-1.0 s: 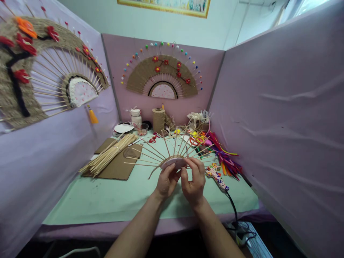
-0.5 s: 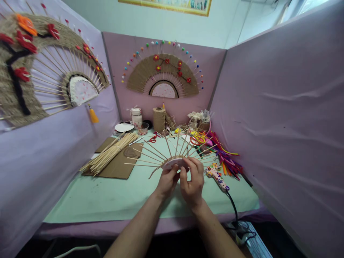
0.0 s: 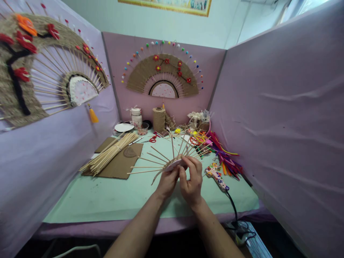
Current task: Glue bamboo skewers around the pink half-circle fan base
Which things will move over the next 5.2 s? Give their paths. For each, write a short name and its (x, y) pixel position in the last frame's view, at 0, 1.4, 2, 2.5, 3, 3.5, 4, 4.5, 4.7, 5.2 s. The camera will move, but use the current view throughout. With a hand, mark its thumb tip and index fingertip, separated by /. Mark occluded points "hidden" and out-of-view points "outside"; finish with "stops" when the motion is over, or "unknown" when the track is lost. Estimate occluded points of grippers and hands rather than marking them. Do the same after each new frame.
pink half-circle fan base with bamboo skewers: (175, 164) (173, 165) (172, 159) (170, 156) (174, 153) (161, 148) (158, 151) (161, 153) stops
floral-patterned hot glue gun: (216, 176) (216, 176) (216, 176) (216, 176) (216, 176) (216, 171) (211, 162) (180, 171) (174, 175) (173, 175)
left hand: (180, 165)/(182, 158) (181, 165)/(180, 158) (177, 165)/(172, 153) (174, 160)/(168, 148) (174, 157)/(175, 151) (162, 147)/(160, 144) (162, 152)/(159, 145) (165, 156)/(164, 148) (168, 157)/(164, 149) (168, 158)/(165, 149)
right hand: (183, 167)/(182, 156) (182, 170)/(180, 159) (182, 172)/(181, 162) (176, 166)/(173, 172) (178, 157)/(176, 168) (210, 168)/(215, 166) (209, 166)/(210, 164) (175, 183)/(171, 176) (170, 186)/(165, 180) (169, 185)/(166, 180)

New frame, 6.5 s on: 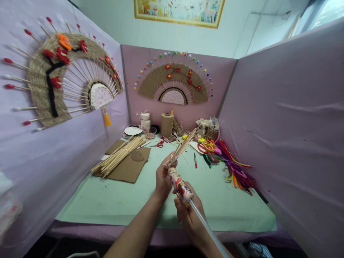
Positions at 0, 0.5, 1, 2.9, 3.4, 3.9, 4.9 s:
floral-patterned hot glue gun: (180, 186) (180, 186) (189, 186) (226, 189) stops
right hand: (177, 195)/(173, 195) (177, 196)/(174, 195) (183, 196)/(178, 189) (168, 175)/(164, 174) (166, 175)/(162, 181) (157, 208)/(152, 195) (175, 177)/(174, 160)

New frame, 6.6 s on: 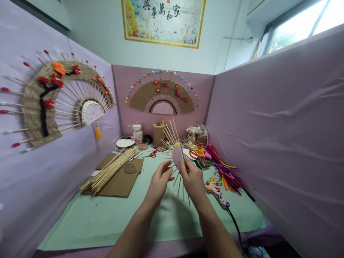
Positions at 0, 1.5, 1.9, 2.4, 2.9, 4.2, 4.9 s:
pink half-circle fan base with bamboo skewers: (178, 156) (169, 167) (171, 169) (172, 171) (175, 173) (170, 173) (172, 175)
left hand: (173, 168)/(174, 163) (176, 173)/(163, 156) (177, 177)/(167, 161) (177, 177)/(168, 161) (180, 179)/(172, 162) (173, 178)/(170, 165) (172, 179)/(169, 168)
right hand: (181, 161)/(178, 154) (176, 177)/(179, 163) (180, 177)/(174, 172) (179, 178)/(173, 172) (182, 179)/(176, 176) (180, 184)/(177, 182) (188, 194)/(185, 185)

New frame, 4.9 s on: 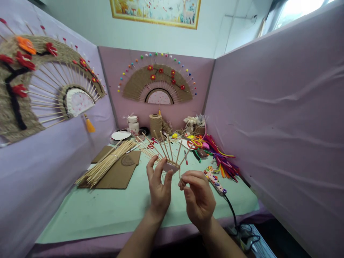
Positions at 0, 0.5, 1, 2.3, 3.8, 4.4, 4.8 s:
pink half-circle fan base with bamboo skewers: (169, 166) (172, 169) (169, 165) (168, 164) (160, 163) (161, 156) (155, 151)
left hand: (169, 171)/(166, 159) (170, 173)/(167, 160) (170, 170)/(166, 157) (171, 164)/(171, 159) (166, 161)/(166, 157) (170, 156)/(167, 154) (165, 151)/(162, 149)
right hand: (186, 185)/(183, 177) (182, 174)/(179, 167) (180, 178)/(184, 157) (181, 164)/(181, 163) (178, 170)/(176, 169) (183, 158)/(180, 157) (183, 152)/(181, 150)

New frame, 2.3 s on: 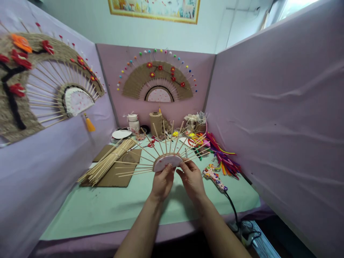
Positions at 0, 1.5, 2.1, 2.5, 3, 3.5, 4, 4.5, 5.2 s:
pink half-circle fan base with bamboo skewers: (168, 162) (160, 161) (161, 154) (155, 149) (142, 152) (148, 156) (155, 158) (158, 159) (160, 160)
left hand: (171, 162)/(171, 157) (166, 159)/(166, 155) (170, 154)/(167, 152) (165, 149)/(162, 147) (148, 151)/(147, 147) (154, 156)/(155, 151) (163, 158)/(162, 157) (167, 161)/(166, 158) (169, 163)/(167, 160)
right hand: (181, 162)/(181, 161) (178, 168)/(176, 166) (183, 156)/(181, 155) (183, 149)/(181, 147) (200, 159)/(198, 157) (168, 169)/(168, 161) (171, 161)/(170, 162) (172, 161)/(174, 162) (173, 159)/(175, 162)

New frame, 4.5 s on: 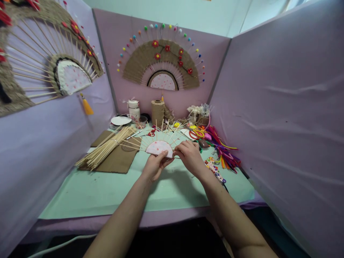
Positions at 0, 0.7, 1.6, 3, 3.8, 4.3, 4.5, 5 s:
pink half-circle fan base with bamboo skewers: (160, 148) (162, 149) (163, 150) (156, 148) (152, 147) stops
left hand: (168, 151)/(167, 148) (171, 153)/(169, 149) (172, 154)/(171, 149) (170, 152)/(165, 148) (165, 148)/(160, 144) (165, 148)/(160, 145) (161, 147)/(157, 144) (163, 149)/(160, 145)
right hand: (173, 151)/(175, 153) (176, 149)/(176, 153) (176, 148)/(178, 152) (171, 145)/(173, 147) (178, 149)/(178, 151) (182, 154)/(183, 154) (181, 159)/(182, 160) (167, 153)/(173, 150)

